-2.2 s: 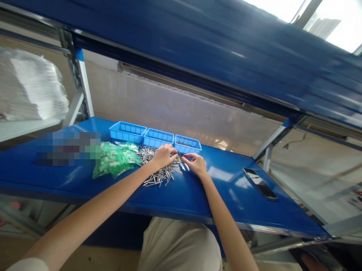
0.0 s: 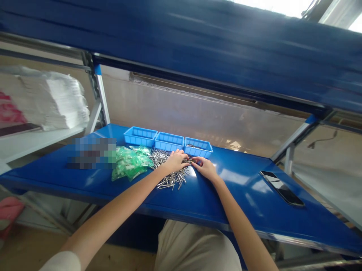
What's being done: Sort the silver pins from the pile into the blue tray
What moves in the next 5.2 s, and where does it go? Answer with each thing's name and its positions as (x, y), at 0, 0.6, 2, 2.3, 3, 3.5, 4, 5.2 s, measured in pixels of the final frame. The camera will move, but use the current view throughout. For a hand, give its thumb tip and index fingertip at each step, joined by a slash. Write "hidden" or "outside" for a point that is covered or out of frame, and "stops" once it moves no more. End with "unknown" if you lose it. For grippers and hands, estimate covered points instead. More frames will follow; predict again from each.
silver pin: hidden (194, 157) (192, 157) (192, 156) (193, 148) hidden hidden hidden
silver pin: hidden hidden hidden hidden hidden (192, 163) (191, 154) (192, 154)
left hand: (190, 164)/(188, 161) (183, 157)/(185, 154) (191, 157)/(188, 157) (192, 157)/(190, 158) (188, 149)/(186, 150) (192, 170)/(190, 169) (191, 161)/(190, 153) (190, 156)/(188, 157)
right hand: (192, 163)/(192, 160) (196, 158)/(195, 158) (194, 156)/(193, 158) (195, 155)/(192, 155) (199, 148)/(198, 149) (193, 165)/(193, 162) (194, 155)/(192, 156) (193, 154)/(192, 154)

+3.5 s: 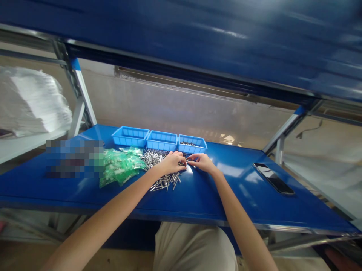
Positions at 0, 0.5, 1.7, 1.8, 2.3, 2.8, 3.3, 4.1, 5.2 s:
silver pin: (187, 161) (186, 152) (186, 152) (189, 151) (190, 146) hidden hidden hidden hidden
left hand: (187, 169)/(185, 167) (186, 159)/(185, 151) (184, 155)/(183, 156) (181, 152)/(181, 152) (177, 152)/(178, 150) (178, 152)/(179, 151) (183, 154)/(182, 154) (176, 149)/(176, 147) (180, 158)/(181, 157)
right hand: (188, 163)/(187, 160) (188, 153)/(187, 154) (188, 152)/(186, 152) (189, 150)/(189, 151) (191, 150)/(189, 147) (189, 160)/(188, 160) (187, 154)/(185, 154) (190, 152)/(188, 153) (184, 160)/(184, 156)

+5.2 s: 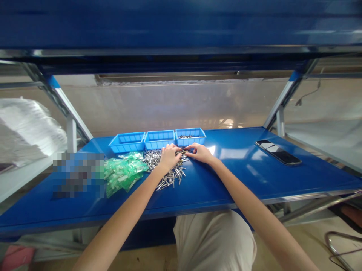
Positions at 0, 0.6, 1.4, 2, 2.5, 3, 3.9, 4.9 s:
silver pin: (184, 151) (183, 149) (185, 145) (186, 144) (189, 143) (187, 139) hidden hidden
left hand: (181, 153)/(182, 151) (181, 150)/(181, 151) (184, 145)/(181, 149) (182, 144)/(182, 145) (180, 147)/(179, 144) (178, 147)/(178, 143) (180, 153)/(181, 151) (185, 148)/(185, 149)
right hand: (186, 154)/(185, 150) (185, 150)/(185, 150) (186, 144)/(185, 145) (189, 141)/(187, 142) (188, 143)/(188, 145) (188, 143)/(187, 139) (187, 151)/(187, 151) (187, 143)/(185, 143)

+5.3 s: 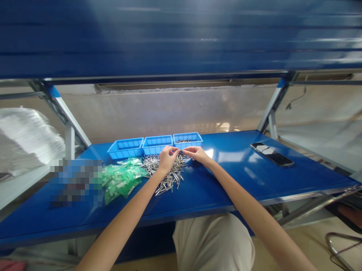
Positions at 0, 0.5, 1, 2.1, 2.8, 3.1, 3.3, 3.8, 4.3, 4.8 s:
silver pin: (182, 151) (184, 150) (182, 142) hidden hidden hidden hidden hidden hidden hidden
silver pin: hidden hidden hidden (183, 156) (183, 156) (182, 154) (182, 153) (182, 152) (188, 148) (188, 144)
left hand: (180, 150)/(179, 151) (184, 157)/(183, 158) (184, 159)/(183, 159) (182, 160)/(182, 159) (181, 158)/(181, 158) (181, 155)/(181, 155) (181, 153)/(181, 153) (180, 150)/(179, 151) (184, 151)/(179, 154) (184, 153)/(181, 155)
right hand: (183, 151)/(182, 152) (185, 150)/(184, 150) (188, 145)/(185, 139) (185, 159)/(184, 155) (186, 159)/(185, 156) (184, 157)/(184, 155) (183, 154)/(183, 154) (184, 153)/(183, 154) (189, 147)/(189, 148) (189, 144)/(188, 143)

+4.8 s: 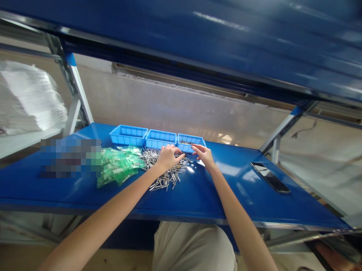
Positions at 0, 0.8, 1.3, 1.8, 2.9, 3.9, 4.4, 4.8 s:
left hand: (185, 154)/(181, 155) (180, 153)/(181, 147) (173, 150)/(170, 141) (172, 151)/(170, 141) (174, 148)/(174, 142) (172, 149)/(170, 147) stops
right hand: (192, 147)/(191, 146) (185, 157)/(188, 145) (186, 156)/(189, 144) (189, 156)/(189, 143) (183, 161)/(183, 156) stops

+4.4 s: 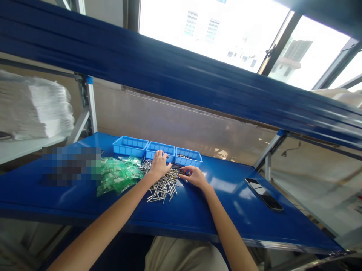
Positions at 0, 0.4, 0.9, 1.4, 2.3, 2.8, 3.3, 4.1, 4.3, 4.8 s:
silver pin: hidden hidden hidden hidden (183, 165) (186, 163) (185, 160) (186, 163) (190, 161) (191, 159)
left hand: (170, 162)/(168, 158) (171, 162)/(168, 159) (171, 162)/(169, 158) (170, 161)/(169, 158) (170, 161)/(169, 153) (170, 162)/(170, 154) (182, 161)/(181, 163) (185, 169)/(183, 169) (181, 168)/(181, 166) (177, 165)/(177, 164)
right hand: (180, 176)/(181, 171) (180, 175)/(181, 170) (180, 175)/(180, 170) (180, 174)/(180, 170) (185, 165)/(184, 165) (186, 163)/(185, 164) (188, 160)/(186, 161) (187, 161)/(185, 164) (191, 160)/(189, 162) (195, 158)/(193, 156)

